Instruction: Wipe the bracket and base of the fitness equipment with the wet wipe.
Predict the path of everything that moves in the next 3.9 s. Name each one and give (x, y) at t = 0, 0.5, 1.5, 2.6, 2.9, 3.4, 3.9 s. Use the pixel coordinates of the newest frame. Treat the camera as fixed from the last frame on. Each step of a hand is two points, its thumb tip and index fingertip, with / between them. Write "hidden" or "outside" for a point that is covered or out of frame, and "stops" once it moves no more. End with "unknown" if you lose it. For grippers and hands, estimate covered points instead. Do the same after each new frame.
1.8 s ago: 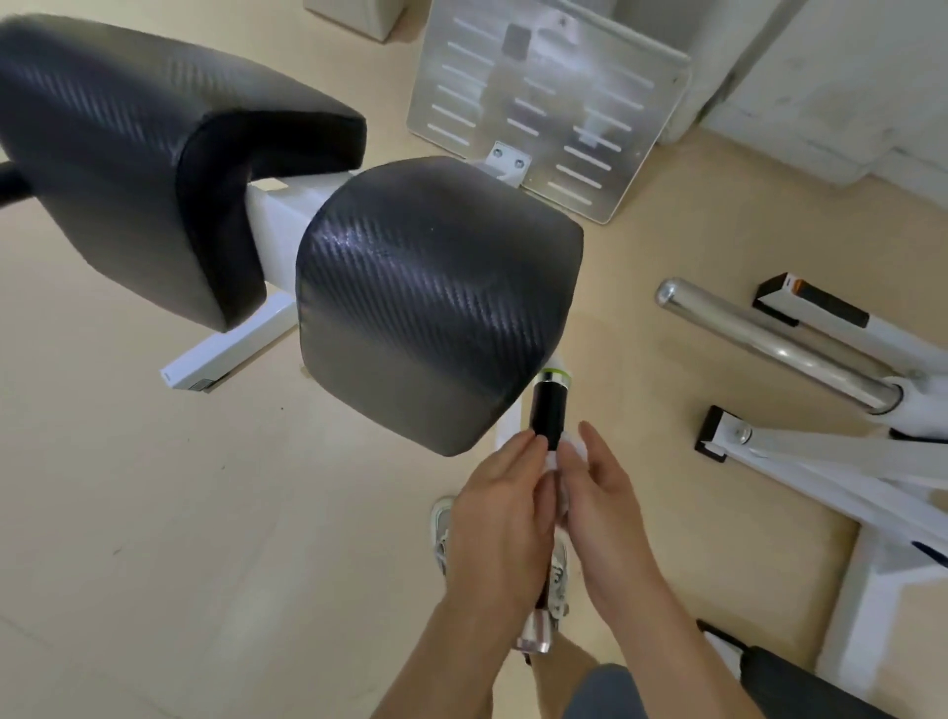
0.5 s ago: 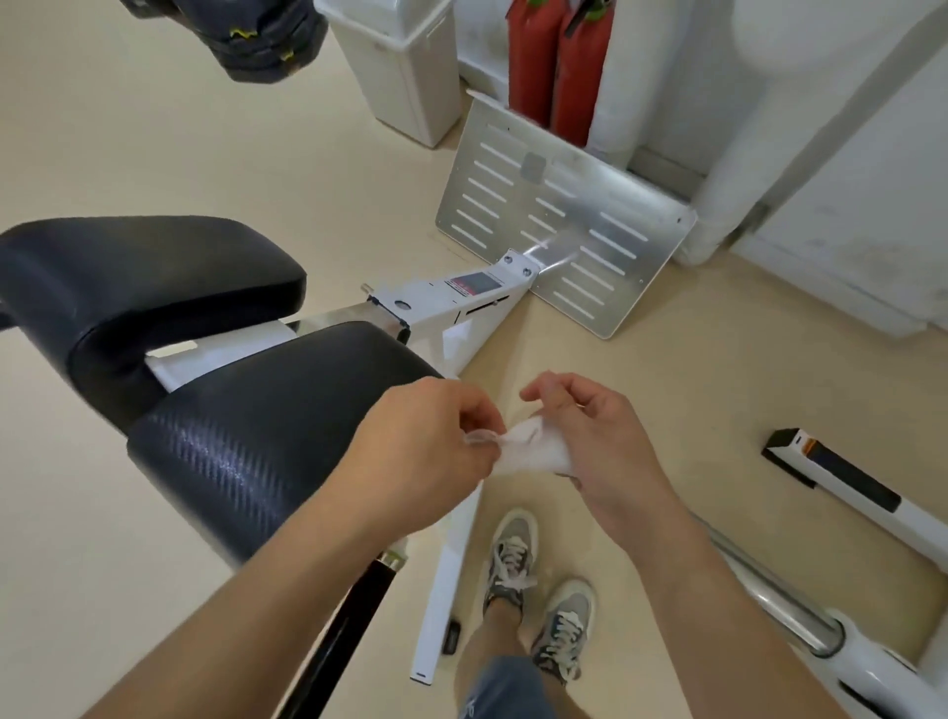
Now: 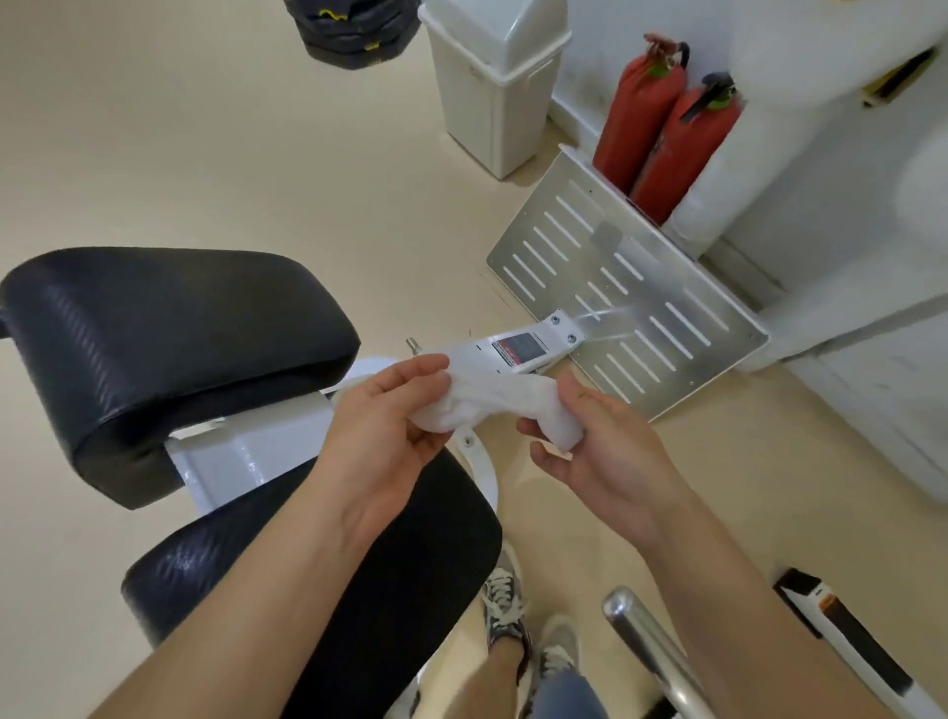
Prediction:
white wet wipe: (496, 399) (447, 345) (449, 359) (443, 376) (468, 352) (468, 359) (461, 365)
left hand: (446, 384)/(452, 365) (427, 318)/(428, 320) (440, 400)/(434, 379) (469, 384)/(451, 380) (525, 413)/(525, 393) (444, 365)/(424, 355) (481, 393)/(456, 384)
right hand: (555, 374)/(520, 388) (453, 323)/(445, 336) (442, 320)/(436, 318) (458, 373)/(433, 360) (454, 349)/(445, 351) (472, 352)/(448, 322) (463, 371)/(437, 348)

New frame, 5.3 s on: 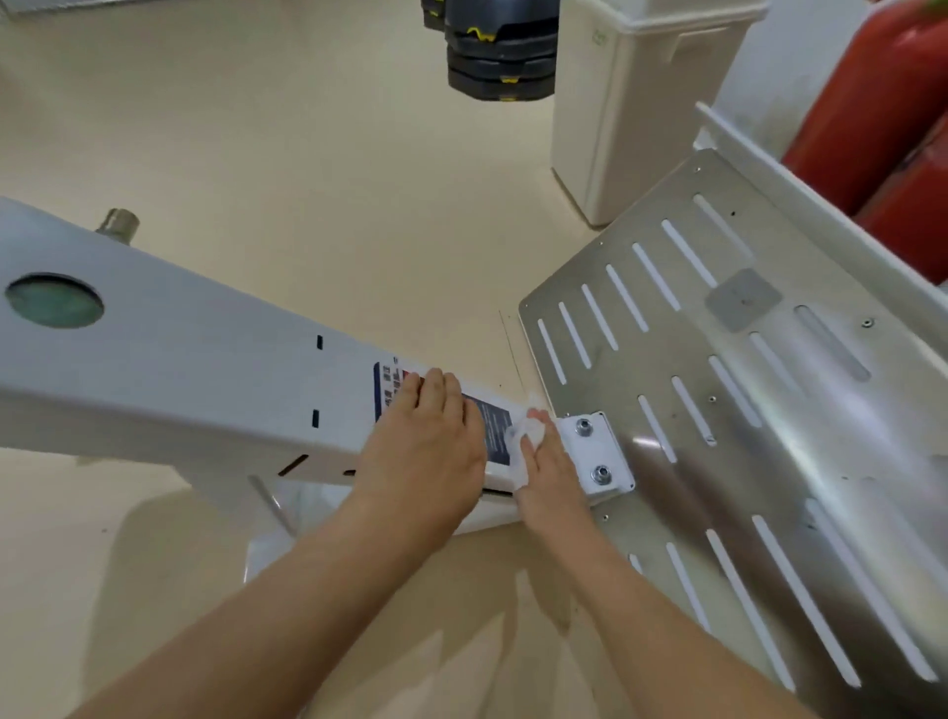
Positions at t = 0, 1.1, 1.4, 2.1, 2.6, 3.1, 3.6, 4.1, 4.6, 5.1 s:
white wet wipe: (523, 442) (574, 460) (484, 429) (483, 444) (482, 455) (411, 412) (52, 345) (152, 475) (252, 456) (254, 483)
left hand: (474, 428)/(473, 369) (521, 471)/(528, 411) (457, 419)/(458, 360) (144, 407)/(195, 366) (366, 464)/(366, 402) (401, 534)/(433, 524) (59, 491)/(89, 475) (180, 527)/(156, 492) (228, 471)/(193, 504) (238, 484)/(227, 467)
right hand: (514, 429)/(521, 400) (573, 463)/(576, 440) (482, 426)/(477, 390) (146, 408)/(144, 287) (444, 501)/(487, 388) (420, 467)/(403, 377) (136, 428)/(88, 294) (206, 516)/(143, 394) (314, 452)/(305, 421) (242, 546)/(246, 439)

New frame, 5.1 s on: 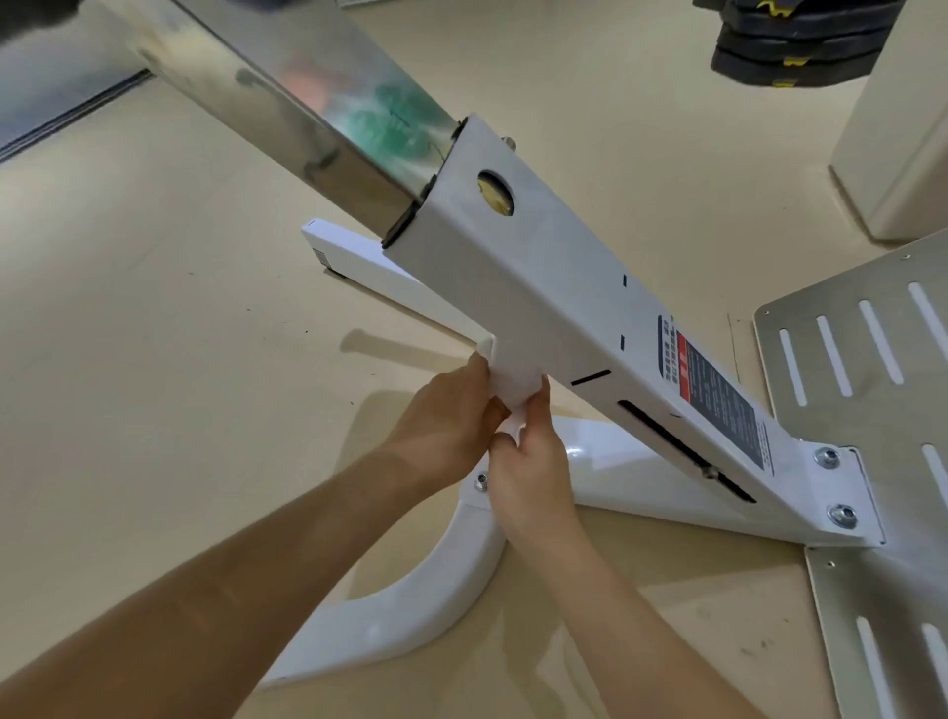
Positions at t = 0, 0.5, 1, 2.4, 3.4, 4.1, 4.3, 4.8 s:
white wet wipe: (514, 393) (504, 459) (482, 509) (477, 544) (496, 526) (564, 453) (522, 452) (592, 448)
left hand: (502, 389)/(492, 374) (478, 446)/(476, 444) (466, 515)/(456, 522) (478, 591)/(437, 518) (489, 524)/(450, 502) (566, 458)/(544, 443) (557, 496)/(550, 451) (532, 502)/(531, 482)
right hand: (498, 440)/(517, 355) (499, 468)/(509, 436) (500, 510)/(502, 515) (505, 623)/(485, 550) (489, 557)/(490, 540) (571, 506)/(582, 445) (526, 492)/(532, 436) (576, 509)/(593, 444)

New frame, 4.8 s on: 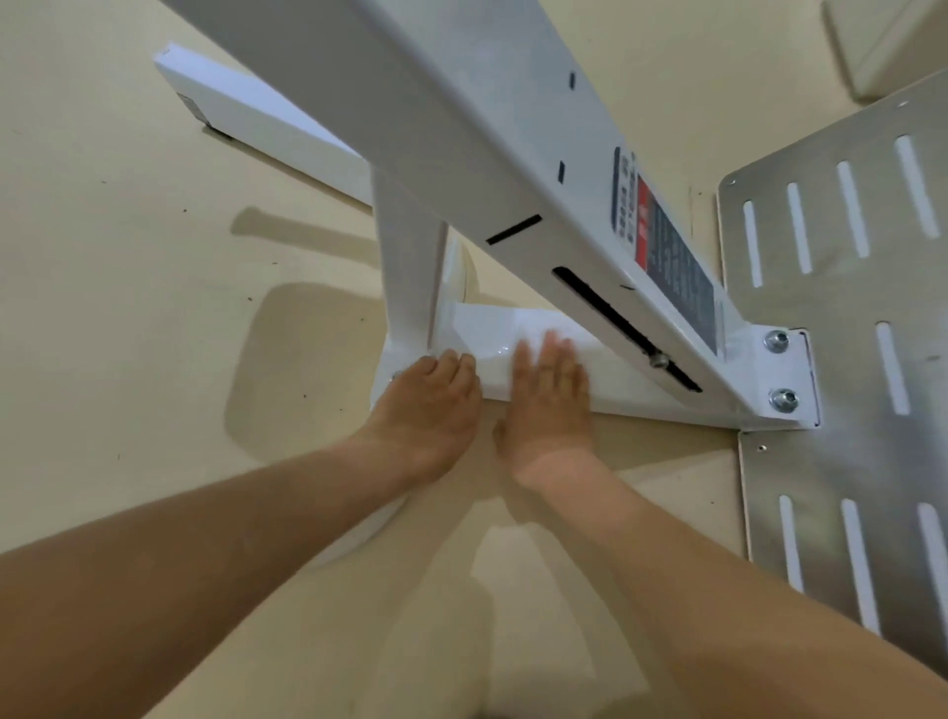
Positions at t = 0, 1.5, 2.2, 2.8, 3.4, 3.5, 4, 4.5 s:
white wet wipe: (530, 338) (456, 336) (649, 432) hidden hidden hidden hidden outside
left hand: (458, 401)/(460, 379) (444, 415)/(440, 394) (474, 426)/(493, 413) unknown
right hand: (511, 405)/(532, 334) (468, 384)/(479, 315) (666, 457)/(652, 430) unknown

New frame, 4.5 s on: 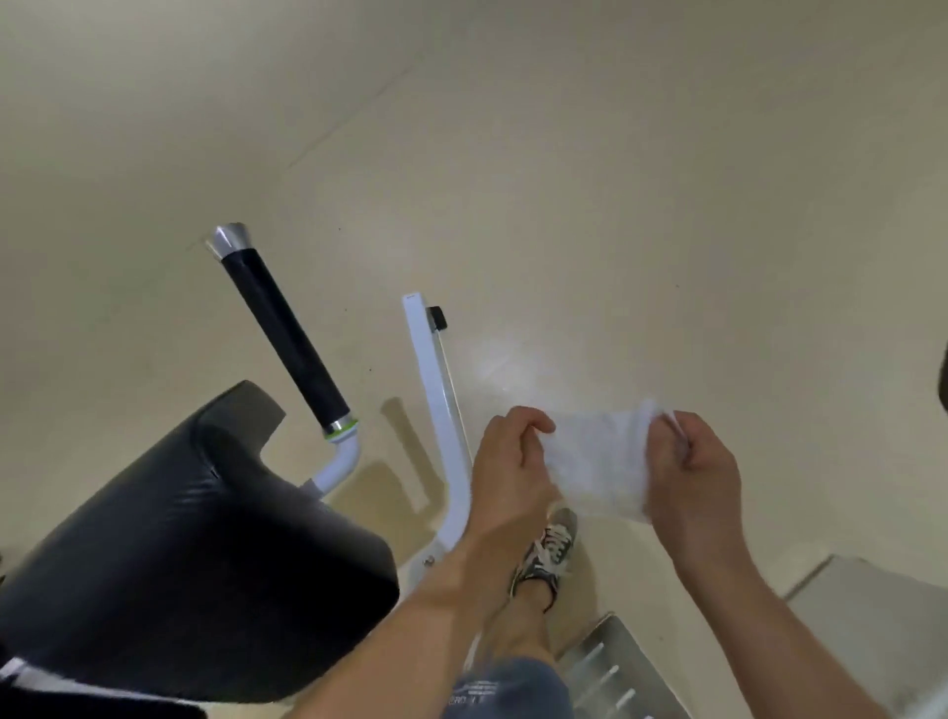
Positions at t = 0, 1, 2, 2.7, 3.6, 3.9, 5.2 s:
white wet wipe: (600, 460) (461, 396) (422, 309) (437, 362) (461, 426) (471, 483) (449, 543)
left hand: (518, 428)/(551, 424) (427, 422)/(417, 413) (424, 325)/(398, 307) (438, 365)/(415, 367) (465, 437)/(436, 436) (469, 492)/(440, 488) (506, 579)/(491, 563)
right hand: (656, 415)/(657, 453) (489, 370)/(477, 365) (436, 317)/(422, 306) (445, 356)/(418, 353) (460, 415)/(436, 420) (472, 469)/(449, 471) (462, 519)/(441, 524)

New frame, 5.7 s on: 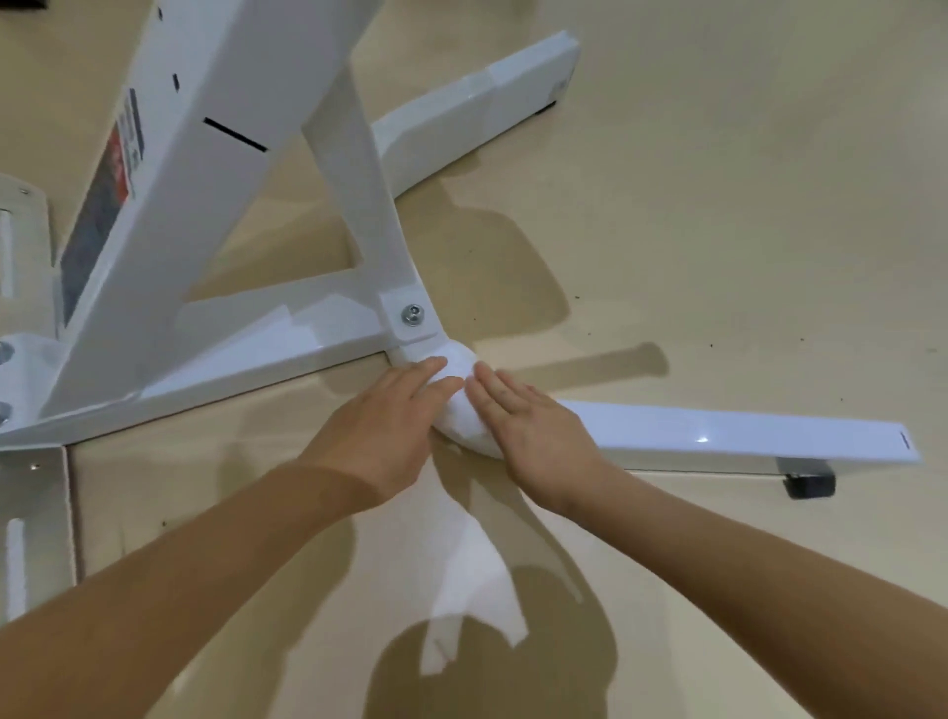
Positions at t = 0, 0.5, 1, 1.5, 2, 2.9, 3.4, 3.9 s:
white wet wipe: (459, 397) (509, 418) (494, 409) (563, 413) (752, 413) (830, 466) (800, 478) (828, 472)
left hand: (420, 424)/(454, 375) (473, 399)/(473, 391) (410, 421)/(437, 390) (513, 452)/(526, 440) (714, 473)/(721, 447) (736, 464)/(743, 426) (731, 475)/(741, 431) (728, 473)/(745, 435)
right hand: (503, 416)/(475, 383) (538, 395)/(522, 385) (534, 437)/(528, 387) (569, 438)/(581, 380) (759, 420)/(772, 385) (889, 482)/(841, 466) (816, 498)/(821, 490) (827, 476)/(846, 495)

